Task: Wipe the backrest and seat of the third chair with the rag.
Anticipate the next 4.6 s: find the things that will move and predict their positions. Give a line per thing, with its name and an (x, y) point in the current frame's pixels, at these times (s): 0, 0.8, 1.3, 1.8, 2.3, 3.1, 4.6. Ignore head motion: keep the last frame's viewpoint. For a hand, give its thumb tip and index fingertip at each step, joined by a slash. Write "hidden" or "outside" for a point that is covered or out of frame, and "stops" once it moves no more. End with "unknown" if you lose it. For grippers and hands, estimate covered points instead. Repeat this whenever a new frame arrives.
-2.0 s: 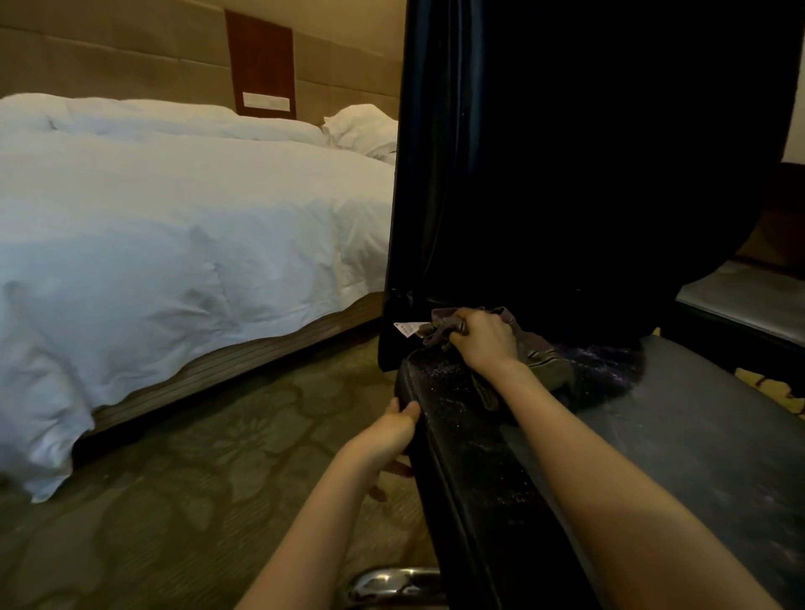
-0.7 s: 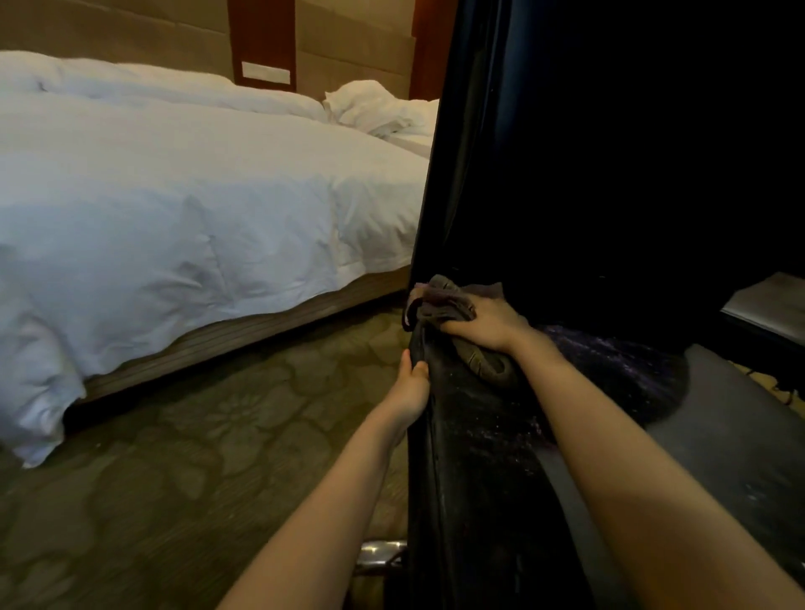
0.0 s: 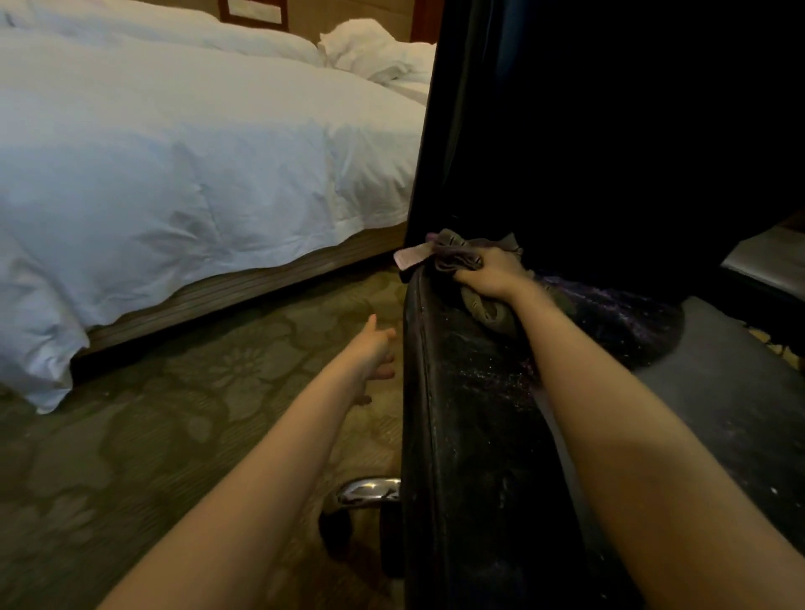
gray-brown striped rag: (474, 269) (444, 326) (425, 340) (476, 343) (542, 348) (473, 303) (476, 316)
black leather swivel chair: (585, 289) (585, 289) (585, 289) (576, 295) (576, 308) (623, 308) (623, 308)
left hand: (392, 332)/(379, 319) (387, 402)/(393, 358) (353, 348)/(348, 317) (406, 385)/(408, 396) (412, 379)/(423, 409) (376, 345)/(377, 350) (358, 331)/(374, 328)
right hand: (448, 274)/(454, 255) (423, 326)/(413, 315) (384, 358)/(386, 345) (431, 329)/(435, 314) (505, 337)/(508, 314) (432, 295)/(432, 280) (433, 319)/(425, 312)

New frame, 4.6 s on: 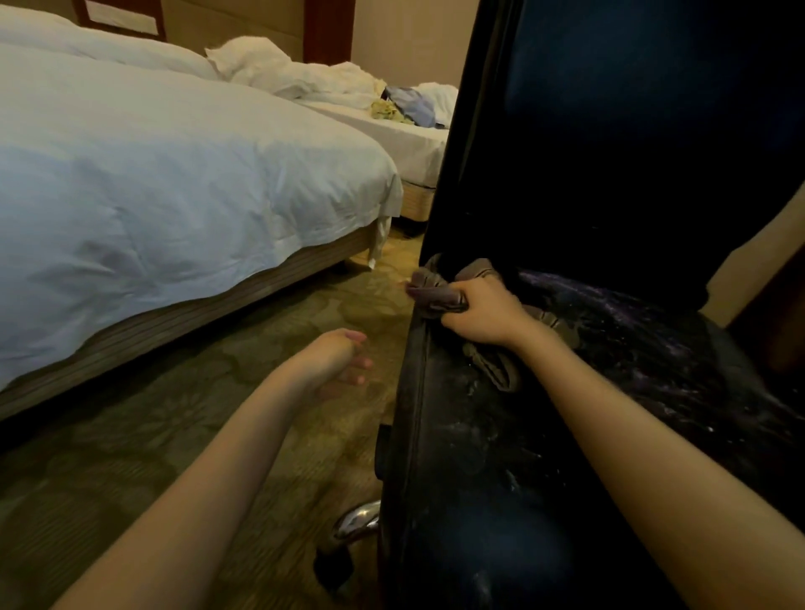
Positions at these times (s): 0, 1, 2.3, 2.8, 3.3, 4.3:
gray-brown striped rag: (475, 312) (425, 375) (425, 420) (418, 544) (423, 494) (576, 421)
black leather swivel chair: (585, 289) (585, 289) hidden (562, 300) (569, 298) (560, 296)
left hand: (358, 346)/(369, 340) (377, 315)/(379, 325) unknown
right hand: (435, 321)/(425, 316) (393, 393)/(404, 379) (382, 466)/(381, 432) outside/(391, 580) (380, 564)/(370, 519) (530, 425)/(522, 401)

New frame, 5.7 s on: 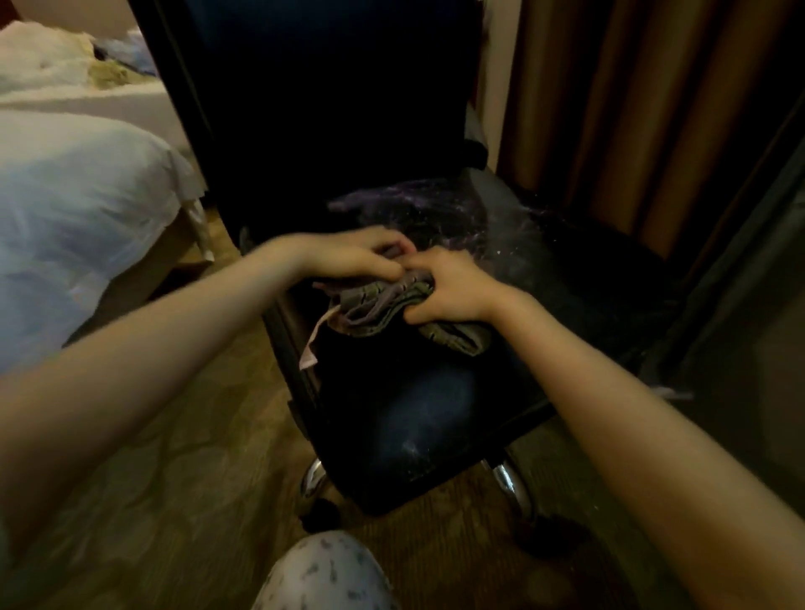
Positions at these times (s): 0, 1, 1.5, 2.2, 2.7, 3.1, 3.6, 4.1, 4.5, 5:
gray-brown striped rag: (396, 304) (424, 360) (457, 445) (500, 385) (486, 325) (536, 382) (597, 407) (564, 337) (622, 287) (674, 275)
left hand: (406, 282)/(416, 258) (433, 367)/(396, 312) (482, 489)/(437, 444) (527, 407)/(483, 358) (486, 327)/(456, 301) (568, 421)/(527, 378) (622, 454)/(591, 401) (554, 341)/(512, 314) (529, 349)/(523, 335) (503, 323)/(480, 330)
right hand: (399, 317)/(387, 272) (413, 380)/(385, 334) (471, 476)/(437, 448) (488, 394)/(462, 376) (487, 330)/(460, 302) (541, 410)/(520, 386) (605, 436)/(593, 404) (589, 385)/(589, 330) (615, 316)/(632, 285) (685, 287)/(704, 270)

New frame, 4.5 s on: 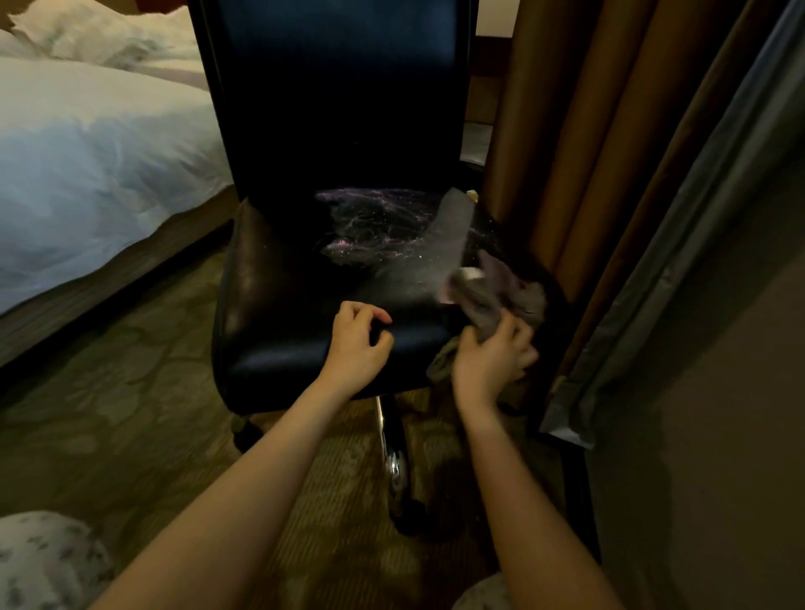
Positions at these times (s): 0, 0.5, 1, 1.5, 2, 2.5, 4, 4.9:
gray-brown striped rag: (488, 308) (558, 316) (450, 318) (419, 286) (305, 233) (444, 244) (382, 210) (376, 230)
black leather swivel chair: (358, 204) (362, 203) (368, 203) (362, 197) (353, 191) (343, 188) (348, 185) (350, 193)
left hand: (385, 331)/(388, 320) (371, 305)/(361, 308) (358, 306)/(345, 305) (328, 302)/(336, 296) (251, 231)/(257, 233) (280, 239)/(281, 218) (255, 229)/(258, 216) (243, 233)/(243, 226)
right hand: (472, 329)/(500, 309) (560, 327)/(589, 320) (442, 344)/(462, 315) (399, 282)/(431, 270) (291, 233)/(309, 202) (438, 242)/(456, 230) (372, 207)/(382, 199) (369, 228)/(380, 211)

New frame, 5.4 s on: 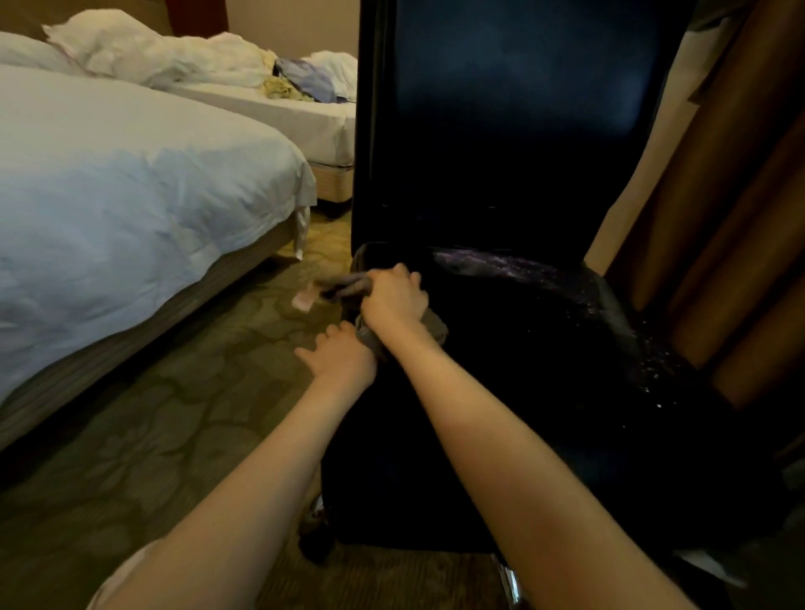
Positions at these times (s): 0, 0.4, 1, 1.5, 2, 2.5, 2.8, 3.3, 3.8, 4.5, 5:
gray-brown striped rag: (375, 302) (528, 301) (458, 324) (535, 318) (606, 353) (557, 358) (689, 382) (587, 367) (693, 398) (725, 443) (726, 450)
black leather swivel chair: (484, 264) (482, 263) (492, 269) (488, 270) (497, 272) (528, 282) (522, 283) (545, 283) (557, 288) (542, 292) (550, 293)
left hand: (361, 344)/(345, 327) (357, 345)/(343, 328) (395, 345)/(381, 315) (395, 348)/(383, 317) (391, 343)/(381, 316) (506, 368)/(494, 329) (503, 370)/(493, 325) (468, 353)/(460, 313) (540, 363)/(536, 313) (565, 389)/(560, 341) (562, 390)/(558, 340)
right hand: (372, 290)/(373, 270) (539, 300)/(546, 289) (458, 327)/(457, 300) (543, 314)/(543, 287) (612, 352)/(619, 332) (557, 358)/(561, 329) (693, 380)/(698, 359) (597, 365)/(600, 335) (729, 401)/(727, 376) (761, 448)/(769, 421) (744, 466)/(745, 453)

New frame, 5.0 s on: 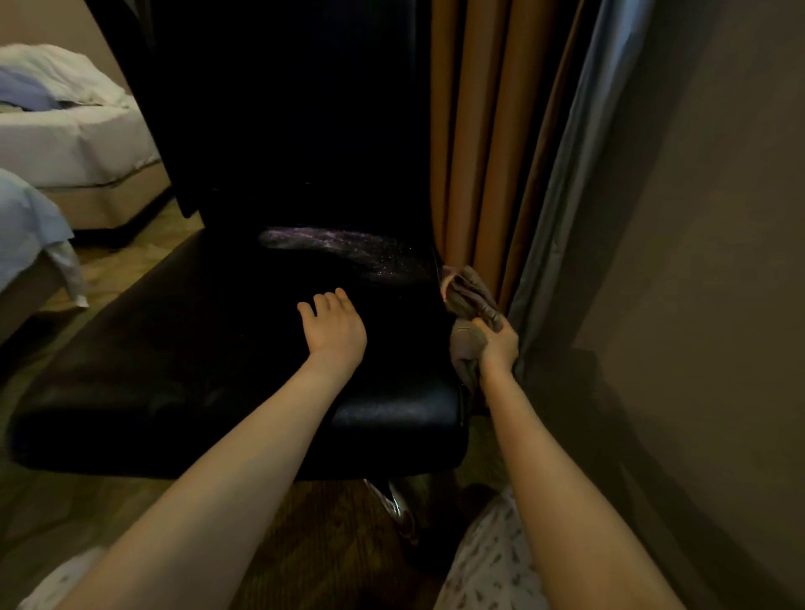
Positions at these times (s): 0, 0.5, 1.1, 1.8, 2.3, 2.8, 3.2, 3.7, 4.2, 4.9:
gray-brown striped rag: (469, 317) (465, 367) (479, 326) (459, 375) (408, 321) (446, 286) (332, 276) (346, 227) (366, 250) (309, 233)
black leather swivel chair: (308, 245) (324, 245) (319, 244) (316, 257) (321, 245) (327, 235) (339, 228) (340, 216) (333, 220) (341, 216)
left hand: (348, 322)/(333, 283) (355, 326)/(339, 289) (348, 329)/(331, 287) (354, 328)/(344, 292) (353, 320)/(341, 297) (350, 321)/(316, 278) (335, 316)/(291, 297) (285, 281)/(274, 281) (261, 277)/(251, 276) (257, 258)/(245, 255)
right hand: (478, 323)/(481, 314) (465, 354)/(467, 353) (488, 338)/(489, 323) (454, 382)/(469, 356) (414, 322)/(413, 294) (455, 273)/(453, 260) (336, 276)/(331, 257) (360, 208)/(356, 198) (372, 237)/(371, 224) (312, 224)/(309, 214)

